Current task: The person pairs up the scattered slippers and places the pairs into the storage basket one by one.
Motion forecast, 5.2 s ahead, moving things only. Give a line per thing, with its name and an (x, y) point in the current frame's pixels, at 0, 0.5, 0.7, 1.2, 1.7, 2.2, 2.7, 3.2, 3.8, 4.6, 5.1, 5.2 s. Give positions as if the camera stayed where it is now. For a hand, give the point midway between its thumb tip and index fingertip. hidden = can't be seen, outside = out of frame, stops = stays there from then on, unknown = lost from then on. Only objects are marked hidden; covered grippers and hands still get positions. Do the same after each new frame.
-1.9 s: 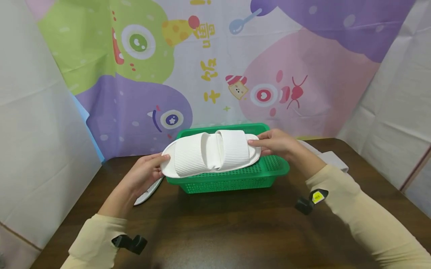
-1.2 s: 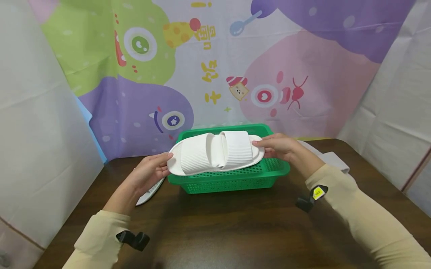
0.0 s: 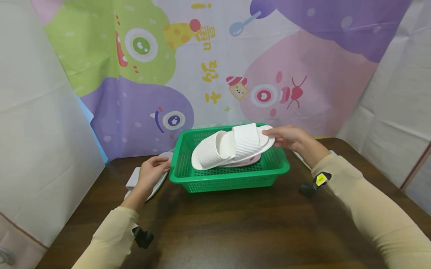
nested pair of white slippers: (232, 148) (230, 148) (228, 148) (223, 152) (221, 154) (218, 154) (220, 157) (224, 161) stops
right hand: (258, 133) (254, 132) (252, 131) (240, 133) (236, 134) (233, 134) (238, 139) (248, 145) (249, 148) (248, 151) stops

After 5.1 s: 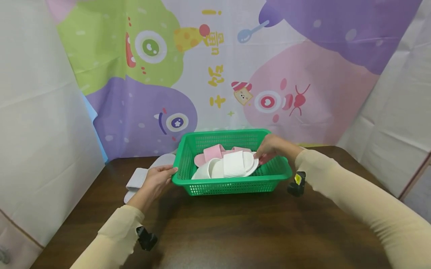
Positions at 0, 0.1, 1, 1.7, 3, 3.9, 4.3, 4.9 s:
pale lavender ribbed slipper: (147, 174) (147, 174) (147, 174) (147, 174) (147, 174) (155, 176) stops
pale lavender ribbed slipper: (332, 161) (332, 161) (332, 161) (332, 161) (332, 161) (332, 161) (318, 169) (318, 169)
left hand: (177, 166) (177, 166) (177, 166) (177, 167) (159, 175) (150, 169) (148, 174) (149, 178)
right hand: (251, 157) (252, 157) (260, 163) (260, 156) (277, 151) (308, 149) (316, 158) (316, 167)

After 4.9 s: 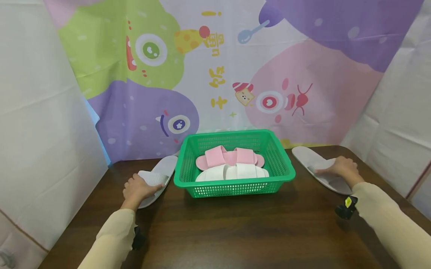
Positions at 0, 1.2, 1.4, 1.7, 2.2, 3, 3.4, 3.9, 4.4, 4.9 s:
pale lavender ribbed slipper: (158, 178) (158, 177) (158, 177) (159, 176) (156, 179) (154, 181) (154, 181) (151, 181) stops
pale lavender ribbed slipper: (322, 169) (320, 167) (320, 167) (322, 167) (327, 169) (335, 170) (332, 167) (333, 168) (335, 169) (341, 171)
left hand: (151, 181) (152, 180) (152, 180) (152, 180) (150, 183) (146, 185) (145, 185) (142, 184) (137, 183) (137, 182)

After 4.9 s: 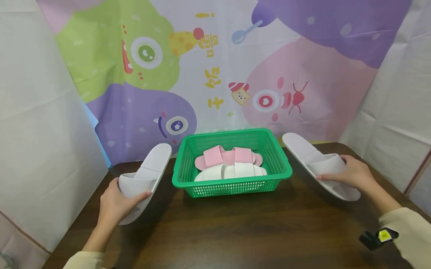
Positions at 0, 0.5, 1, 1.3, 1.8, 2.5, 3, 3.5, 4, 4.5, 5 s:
pale lavender ribbed slipper: (145, 179) (146, 180) (148, 178) (151, 177) (155, 175) (160, 174) (161, 171) (163, 169) (168, 170) (173, 169) (176, 169)
pale lavender ribbed slipper: (320, 166) (317, 166) (313, 164) (312, 163) (310, 160) (302, 158) (299, 158) (296, 158) (289, 158) (281, 159) (275, 158)
left hand: (136, 183) (137, 184) (138, 183) (141, 181) (145, 179) (148, 176) (149, 173) (151, 171) (156, 170) (159, 169) (162, 169)
right hand: (323, 165) (320, 165) (317, 164) (315, 162) (312, 159) (303, 155) (301, 155) (298, 155) (291, 156) (283, 155) (276, 155)

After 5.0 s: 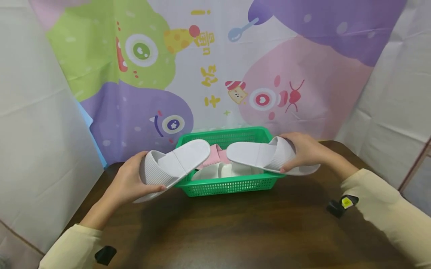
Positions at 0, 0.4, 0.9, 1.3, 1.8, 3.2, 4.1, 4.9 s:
pale lavender ribbed slipper: (172, 168) (175, 167) (179, 167) (185, 166) (188, 165) (190, 162) (196, 159) (199, 157)
pale lavender ribbed slipper: (272, 157) (267, 158) (264, 158) (261, 157) (258, 155) (249, 154) stops
left hand: (158, 169) (159, 167) (164, 165) (169, 164) (171, 163) (173, 160) (179, 157) (182, 155)
right hand: (273, 154) (270, 154) (268, 153) (266, 151) (264, 150) (255, 149) (251, 149) (247, 149)

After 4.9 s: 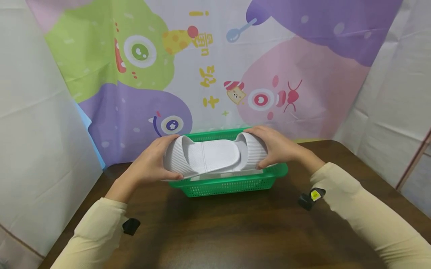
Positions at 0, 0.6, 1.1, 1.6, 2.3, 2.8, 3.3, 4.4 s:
pale lavender ribbed slipper: (198, 157) (200, 156) (201, 156) (202, 156) (202, 156) (204, 155) (207, 157) (213, 151)
pale lavender ribbed slipper: (246, 152) (246, 152) (245, 153) (243, 153) (239, 154) (235, 155) (235, 158) (241, 153)
left hand: (182, 156) (184, 155) (185, 154) (190, 153) (193, 153) (199, 152) (204, 155) (180, 148)
right hand: (246, 149) (241, 149) (239, 150) (236, 151) (232, 151) (229, 152) (230, 155) (238, 150)

